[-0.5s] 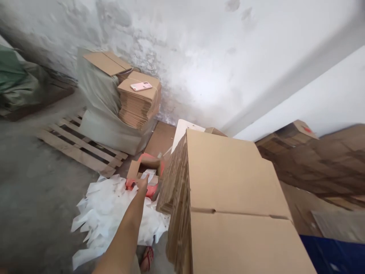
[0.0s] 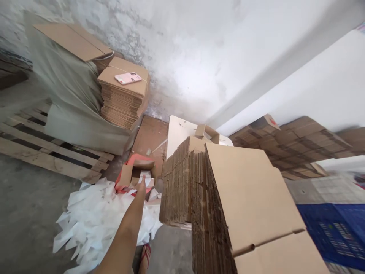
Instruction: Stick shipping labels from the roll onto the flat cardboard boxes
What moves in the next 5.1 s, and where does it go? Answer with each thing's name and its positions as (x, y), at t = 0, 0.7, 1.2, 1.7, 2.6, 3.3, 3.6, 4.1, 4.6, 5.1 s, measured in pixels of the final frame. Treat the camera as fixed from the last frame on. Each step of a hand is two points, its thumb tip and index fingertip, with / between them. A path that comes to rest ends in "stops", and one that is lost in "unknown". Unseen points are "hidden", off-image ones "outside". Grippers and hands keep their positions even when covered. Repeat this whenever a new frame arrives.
strip of shipping labels: hidden (130, 243) outside outside outside outside outside hidden outside outside
flat cardboard box: (265, 225) (265, 225) (265, 225) (265, 225) (265, 225) outside outside stops
white shipping label: hidden hidden hidden hidden (264, 194) outside (348, 261) (348, 261) (348, 261) hidden
white shipping label: hidden hidden hidden hidden hidden hidden hidden hidden (311, 219) (305, 202)

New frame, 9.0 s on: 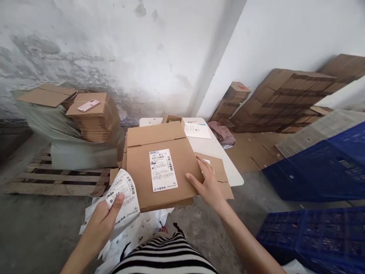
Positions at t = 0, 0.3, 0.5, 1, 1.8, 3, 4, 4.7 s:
strip of shipping labels: (123, 199) (117, 196) (113, 193) (133, 197) (126, 203) (120, 196) (106, 207) (112, 198)
flat cardboard box: (163, 166) (197, 151) (232, 160) (216, 182) (216, 182) (216, 182) hidden hidden
flat cardboard box: hidden (165, 164) (165, 164) (165, 164) (165, 164) hidden (213, 180) hidden
flat cardboard box: hidden hidden hidden hidden hidden (155, 169) (155, 169) (228, 162)
white shipping label: (163, 170) (197, 161) (233, 167) (217, 190) (217, 190) (217, 190) hidden hidden
white shipping label: hidden hidden hidden hidden hidden hidden (154, 171) (230, 172)
right hand: (188, 173)/(193, 158) (236, 167)/(235, 163) (250, 169)/(253, 172) (143, 186)/(138, 183) (140, 194)/(134, 177) unknown

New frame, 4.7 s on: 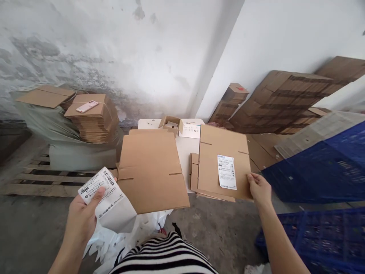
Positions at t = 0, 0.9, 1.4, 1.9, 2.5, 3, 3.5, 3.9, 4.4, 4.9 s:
strip of shipping labels: (107, 199) (101, 203) (112, 201) (125, 195) (128, 197) (126, 193) (126, 205) (126, 203) (120, 196) (114, 198)
flat cardboard box: (224, 163) (212, 178) (212, 178) (212, 178) hidden hidden hidden hidden hidden hidden
flat cardboard box: (152, 171) (152, 171) (152, 171) (165, 170) (175, 163) (213, 181) (213, 181) (213, 181) hidden hidden
flat cardboard box: hidden hidden hidden hidden hidden (165, 180) (165, 180) (165, 180) (221, 169) (213, 176)
white shipping label: (226, 172) (196, 185) (196, 185) hidden hidden hidden hidden hidden hidden hidden
white shipping label: hidden (132, 194) (148, 153) (157, 150) (168, 141) (209, 171) (209, 171) (209, 171) hidden hidden
white shipping label: hidden hidden hidden hidden hidden hidden hidden (161, 160) (219, 156) (207, 166)
left hand: (110, 187)/(107, 178) (87, 190)/(102, 181) (111, 194)/(116, 192) (123, 182)/(126, 176) (115, 178)/(127, 175) (134, 193)/(135, 181) (105, 181)/(119, 175) (122, 188)/(126, 186) (121, 183)/(124, 178) (119, 191)/(115, 182)
right hand: (245, 173)/(245, 174) (161, 175)/(159, 179) (153, 160)/(160, 147) (185, 163)/(183, 154) (211, 164)/(215, 147) (191, 164)/(190, 149) (153, 186)/(152, 191) (162, 162)/(164, 147) (234, 165)/(233, 166) (184, 181)/(185, 181)

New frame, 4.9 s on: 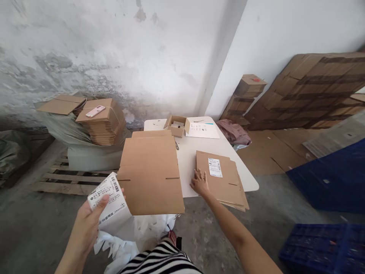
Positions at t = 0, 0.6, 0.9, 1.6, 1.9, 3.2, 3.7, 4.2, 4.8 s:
strip of shipping labels: (109, 202) (114, 205) (102, 194) (118, 198) (111, 188) hidden (112, 193) (110, 183) (108, 188)
flat cardboard box: (220, 179) (198, 187) (198, 187) hidden hidden hidden hidden hidden hidden
flat cardboard box: (152, 174) (152, 174) (152, 174) (186, 166) (201, 184) (201, 184) (201, 184) hidden hidden
flat cardboard box: hidden hidden hidden (145, 178) (145, 178) (145, 178) (153, 174) (197, 187) (197, 187)
white shipping label: (215, 167) (195, 175) (195, 175) hidden hidden hidden hidden hidden hidden
white shipping label: hidden hidden (89, 169) (182, 153) (195, 174) (195, 174) (195, 174) hidden hidden
white shipping label: hidden hidden hidden hidden hidden (128, 150) (147, 158) (199, 177) (199, 177)
left hand: (113, 195)/(113, 185) (108, 191)/(124, 187) (81, 184)/(94, 174) (111, 180)/(121, 175) (114, 181)/(117, 168) unknown
right hand: (189, 183)/(191, 183) (117, 197)/(113, 194) (138, 144)/(140, 148) (205, 156)/(205, 155) (188, 152)/(188, 149) (145, 145)/(146, 141) (170, 159)/(178, 153) unknown

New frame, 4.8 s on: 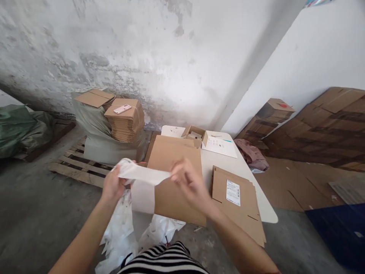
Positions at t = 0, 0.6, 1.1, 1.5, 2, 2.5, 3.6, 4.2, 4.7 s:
strip of shipping labels: (136, 181) (147, 188) (154, 179) (147, 185) (137, 188) (142, 194) (127, 187) (140, 190) (144, 189)
flat cardboard box: (176, 181) (185, 182) (238, 199) (238, 199) (238, 199) hidden hidden hidden hidden
flat cardboard box: hidden hidden (185, 174) (185, 174) (185, 174) (218, 178) (244, 203) stops
white shipping label: (151, 176) (182, 167) (238, 188) (238, 188) (238, 188) hidden hidden hidden hidden
white shipping label: hidden hidden hidden hidden (171, 190) (215, 191) (241, 208) stops
left hand: (123, 166)/(132, 161) (149, 174)/(151, 175) (160, 174)/(159, 163) (144, 173)/(154, 172) (136, 185)/(136, 187) (141, 179)/(144, 180) (119, 179)/(123, 172) (141, 185)/(144, 188) (150, 188)/(148, 198)
right hand: (173, 170)/(172, 174) (203, 176)/(206, 172) (234, 174)/(240, 167) (164, 194)/(159, 193) (177, 177)/(179, 170) (250, 195)/(249, 192) (190, 176)/(188, 179) (180, 187)/(187, 172) (181, 172)/(182, 178)

